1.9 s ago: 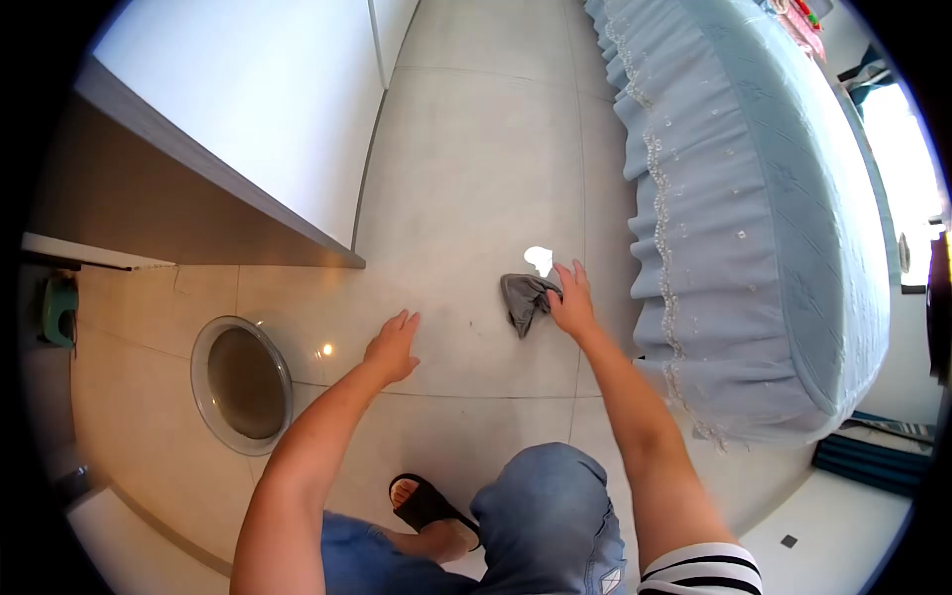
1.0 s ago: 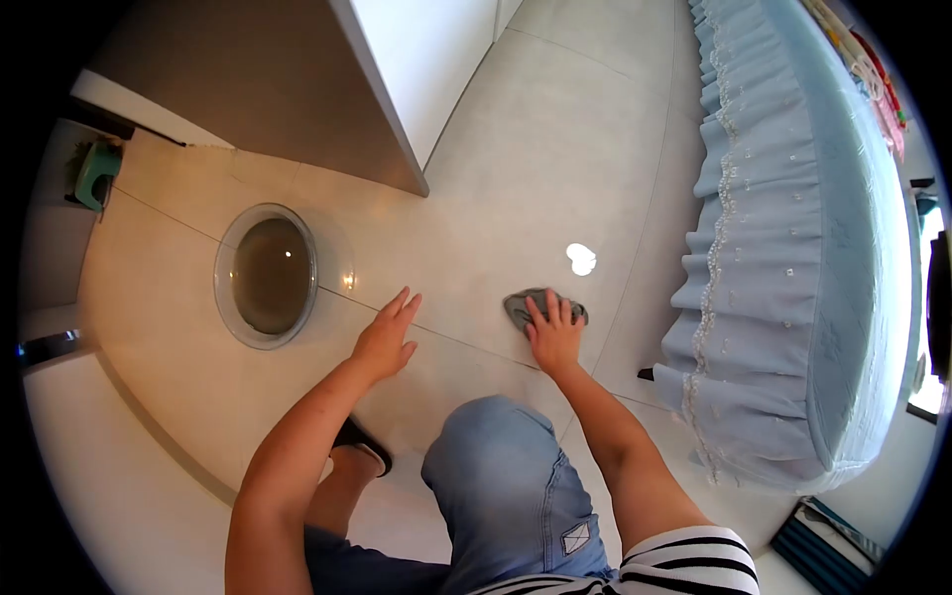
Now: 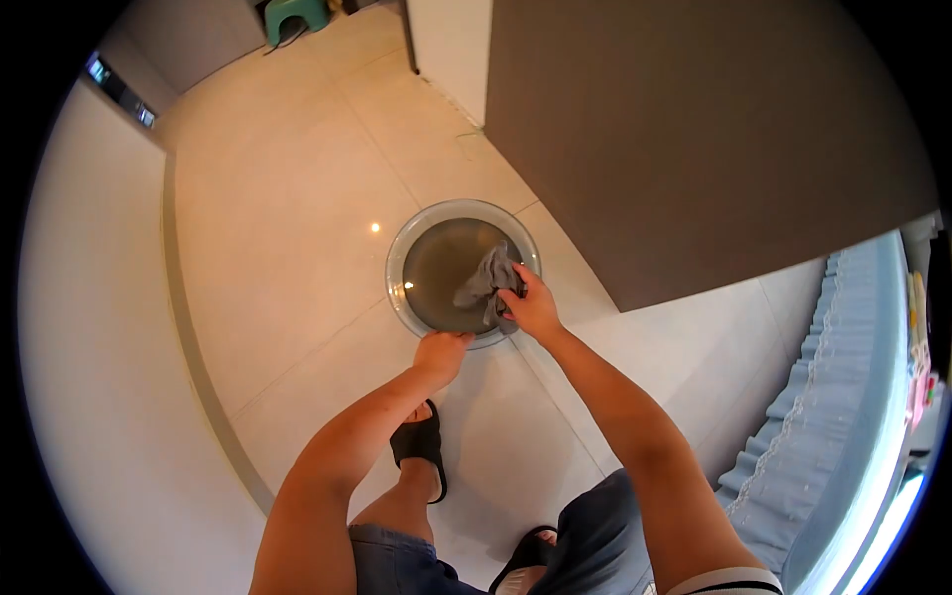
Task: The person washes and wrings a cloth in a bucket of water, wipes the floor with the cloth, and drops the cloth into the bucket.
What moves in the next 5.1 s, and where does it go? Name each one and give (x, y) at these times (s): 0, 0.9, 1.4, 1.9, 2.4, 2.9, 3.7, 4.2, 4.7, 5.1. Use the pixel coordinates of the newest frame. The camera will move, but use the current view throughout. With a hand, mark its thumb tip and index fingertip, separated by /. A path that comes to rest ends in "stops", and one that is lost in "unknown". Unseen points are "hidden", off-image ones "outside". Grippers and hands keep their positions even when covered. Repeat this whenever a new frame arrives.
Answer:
gray cleaning cloth: (492, 284) (480, 330) (471, 321) (474, 329) (469, 313) (476, 317) (464, 331) (455, 304) (469, 334) (457, 298)
left hand: (460, 355)/(467, 340) (465, 314)/(474, 323) (463, 295)/(476, 304) (464, 355)/(454, 315) (462, 322)/(455, 308) (448, 354)/(460, 339) (441, 335)/(436, 324) (406, 287)/(409, 281) (441, 349)/(451, 327) (465, 298)/(469, 291)
right hand: (499, 287)/(506, 269) (484, 325)/(491, 313) (442, 342)/(450, 340) (496, 341)/(498, 310) (491, 333)/(493, 316) (506, 331)/(496, 310) (494, 323)/(490, 311) (525, 277)/(537, 279) (500, 326)/(486, 314) (489, 316)/(487, 277)

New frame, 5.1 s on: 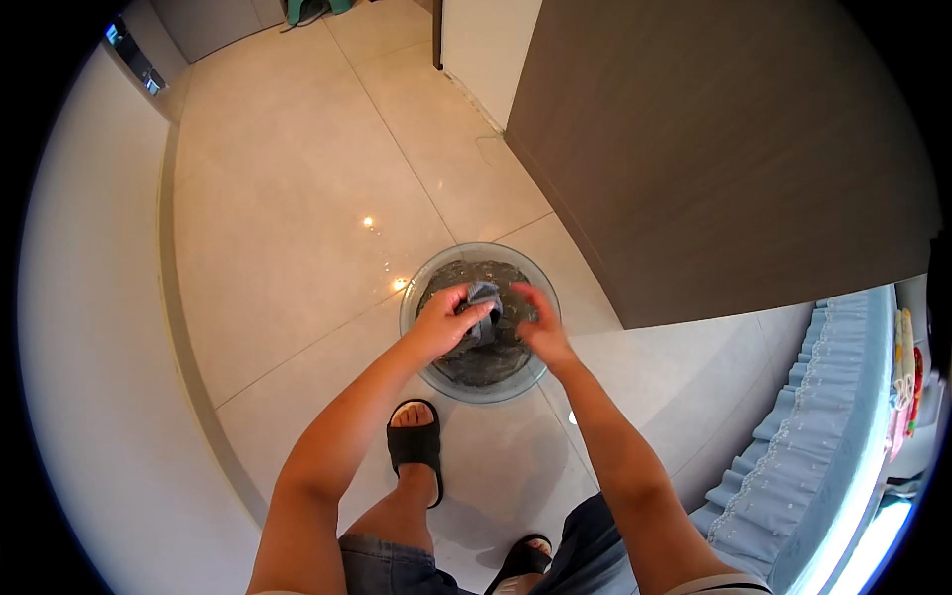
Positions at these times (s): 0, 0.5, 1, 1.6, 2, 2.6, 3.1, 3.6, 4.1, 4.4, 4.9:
gray cleaning cloth: (482, 308) (481, 333) (484, 325) (482, 328) (488, 327) (488, 323) (498, 345) (439, 294) (517, 337) (585, 352) (617, 422)
round translucent plastic basin: (480, 321) (480, 321) (480, 321) (480, 321) (480, 321) (480, 321) (480, 321) (487, 326) (562, 375) (609, 396) (618, 401)
left hand: (491, 309)/(493, 301) (469, 300)/(474, 309) (472, 302)/(482, 301) (495, 349)/(501, 338) (479, 334)/(489, 308) (496, 337)/(494, 323) (480, 352)/(490, 331) (452, 307)/(430, 293) (530, 357)/(504, 340) (592, 376)/(578, 360) (605, 435)/(611, 406)
right hand: (507, 327)/(507, 287) (483, 354)/(479, 329) (496, 309)/(495, 297) (498, 334)/(478, 308) (485, 346)/(488, 328) (503, 335)/(498, 323) (488, 361)/(499, 343) (544, 350)/(553, 349) (607, 402)/(616, 402) (639, 430)/(644, 433) (623, 462)/(630, 452)

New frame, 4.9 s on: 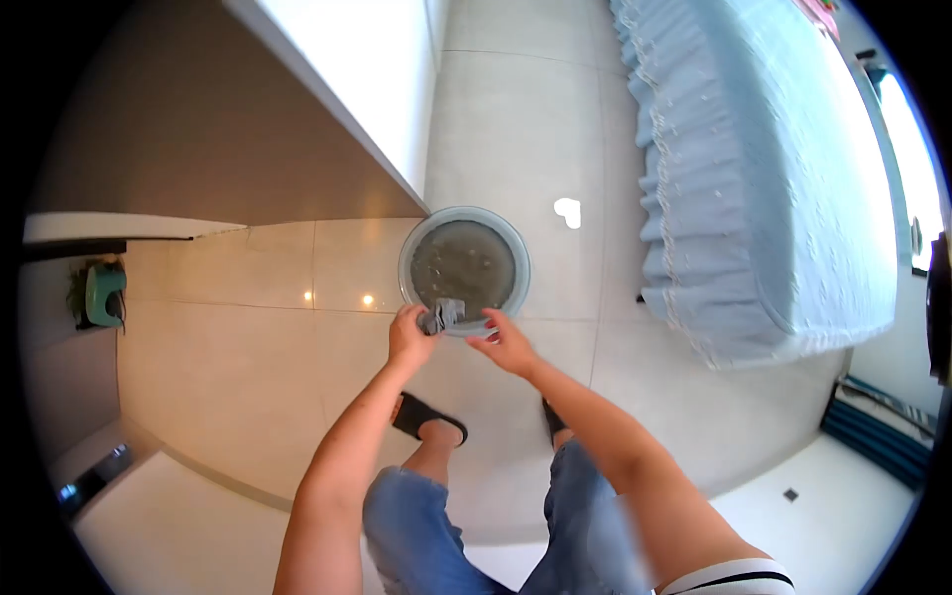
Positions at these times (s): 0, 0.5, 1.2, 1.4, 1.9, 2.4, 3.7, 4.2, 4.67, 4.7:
gray cleaning cloth: (442, 315) (503, 434) (414, 471) (436, 506) (422, 538) (423, 529) outside outside stops
left hand: (442, 332)/(427, 313) (495, 446)/(487, 422) (403, 472)/(403, 453) (421, 494)/(434, 481) (407, 523)/(408, 494) (424, 496)/(432, 486) (401, 581)/(410, 569) (414, 585)/(441, 578) outside outside
right hand: (467, 339)/(482, 314) (529, 442)/(535, 416) (421, 484)/(446, 463) (449, 516)/(475, 490) (464, 554)/(456, 538) (452, 554)/(456, 526) outside outside outside outside

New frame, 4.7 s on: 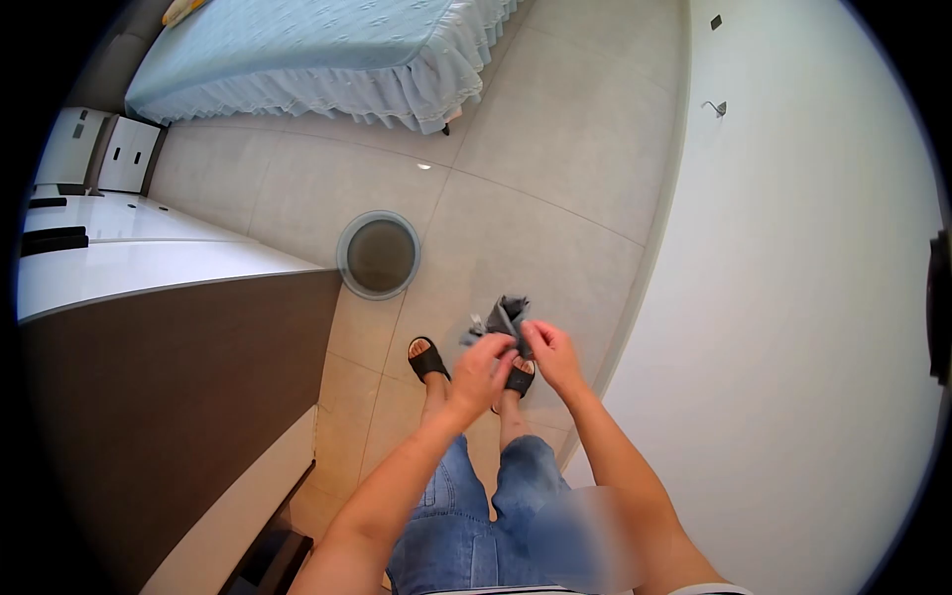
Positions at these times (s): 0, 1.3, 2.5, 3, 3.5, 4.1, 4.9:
gray cleaning cloth: (504, 323) (494, 340) (591, 287) (522, 272) (496, 270) (479, 256) (447, 247)
left hand: (514, 353)/(513, 350) (479, 361)/(467, 331) (508, 288)/(497, 250) (491, 287)/(480, 247) (471, 289)/(447, 251) (451, 295)/(445, 272) (448, 299)/(437, 276)
right hand: (522, 326)/(519, 333) (505, 356)/(502, 335) (575, 293)/(589, 282) (530, 286)/(522, 273) (504, 286)/(494, 273) (492, 270)/(477, 262) (457, 264)/(445, 255)

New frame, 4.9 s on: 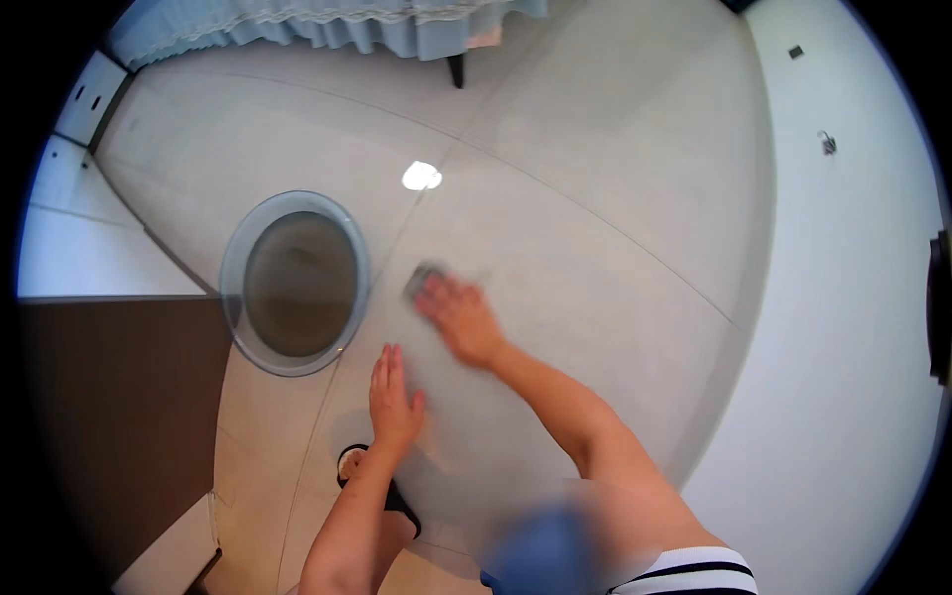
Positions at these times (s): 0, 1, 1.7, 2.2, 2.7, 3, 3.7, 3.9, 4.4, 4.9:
gray cleaning cloth: (427, 286) (459, 390) (602, 298) (591, 320) (572, 324) (653, 306) (667, 385) (673, 360) (602, 296) (667, 375)
left hand: (416, 393)/(397, 347) (442, 407)/(429, 360) (545, 402)/(543, 328) (547, 403)/(544, 329) (533, 400)/(532, 336) (540, 401)/(544, 338) (548, 415)/(560, 351) (549, 414)/(563, 351) (484, 411)/(484, 361) (549, 412)/(566, 366)
right hand: (441, 323)/(420, 301) (484, 413)/(461, 398) (598, 328)/(603, 296) (587, 352)/(588, 322) (565, 355)/(567, 325) (627, 328)/(646, 302) (657, 397)/(675, 376) (655, 368)/(678, 351) (596, 316)/(594, 292) (650, 388)/(672, 370)

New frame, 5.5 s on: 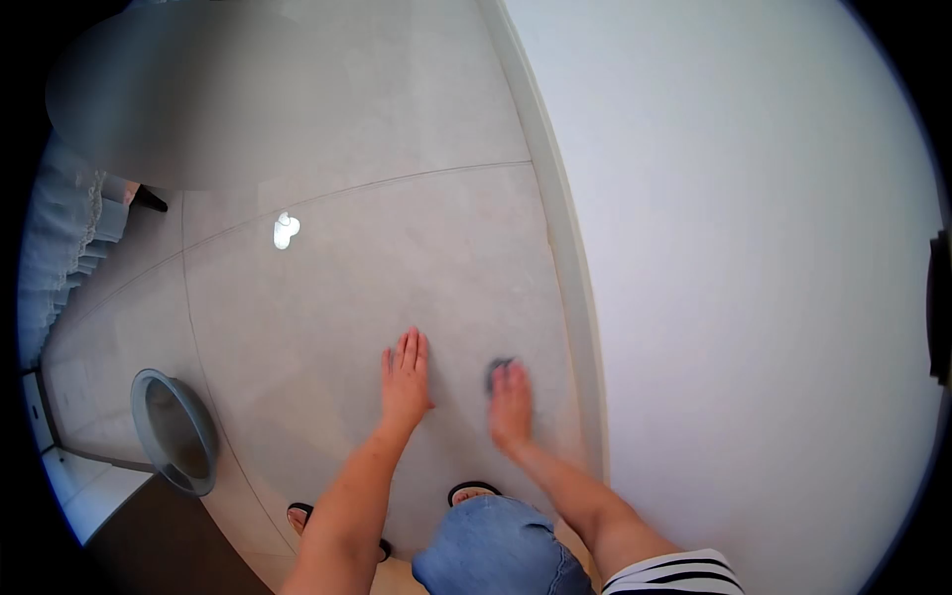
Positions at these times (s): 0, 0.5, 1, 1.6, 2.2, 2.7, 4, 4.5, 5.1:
gray cleaning cloth: (503, 376) (534, 367) (378, 310) (241, 444) (237, 473) (236, 481) hidden (235, 510) (196, 440)
round translucent plastic basin: (174, 431) (174, 431) (174, 431) (174, 431) (174, 431) (176, 433) (279, 435) stops
left hand: (430, 405)/(421, 338) (436, 423)/(429, 370) (319, 487)/(290, 455) (277, 515)/(252, 494) (209, 491)/(211, 481) (205, 482)/(198, 471) (285, 485)/(277, 452) (265, 525)/(215, 506) (264, 527)/(214, 505)
right hand: (492, 395)/(497, 367) (518, 385)/(534, 358) (382, 335)/(369, 310) (259, 455)/(240, 451) (258, 478)/(233, 474) (251, 487)/(226, 471) (309, 498)/(293, 482) (252, 516)/(233, 511) (208, 454)/(190, 437)

